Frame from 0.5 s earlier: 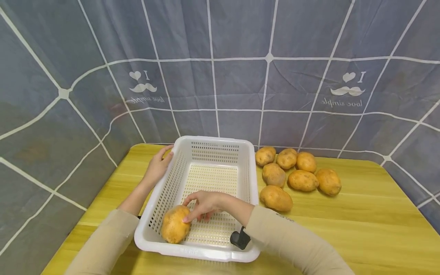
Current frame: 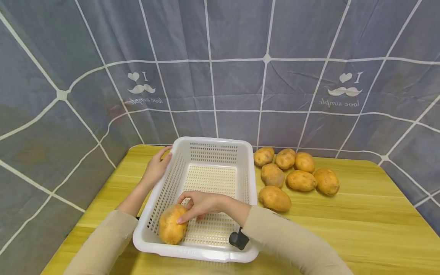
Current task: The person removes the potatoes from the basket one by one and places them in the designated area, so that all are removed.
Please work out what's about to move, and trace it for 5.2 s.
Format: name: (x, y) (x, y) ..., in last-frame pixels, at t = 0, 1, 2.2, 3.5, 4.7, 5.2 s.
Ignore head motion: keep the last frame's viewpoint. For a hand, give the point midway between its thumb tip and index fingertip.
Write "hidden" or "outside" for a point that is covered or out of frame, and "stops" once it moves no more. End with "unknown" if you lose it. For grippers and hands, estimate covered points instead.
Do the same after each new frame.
large yellow potato: (173, 225) (171, 222) (177, 208) (199, 186) (230, 185) (245, 185)
right hand: (175, 215) (167, 215) (172, 197) (198, 175) (229, 173) (245, 173)

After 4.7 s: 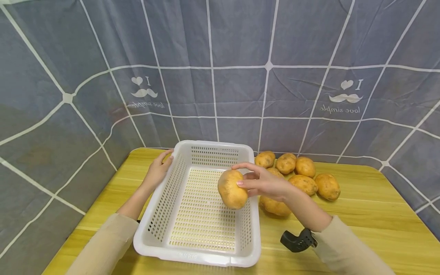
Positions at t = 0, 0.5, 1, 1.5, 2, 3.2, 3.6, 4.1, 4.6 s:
large yellow potato: (232, 189) (247, 190) (260, 189) (270, 192) (281, 195) (301, 204) (306, 206) stops
right hand: (231, 177) (247, 178) (260, 178) (269, 180) (281, 183) (303, 193) (308, 195) (308, 197) (305, 197)

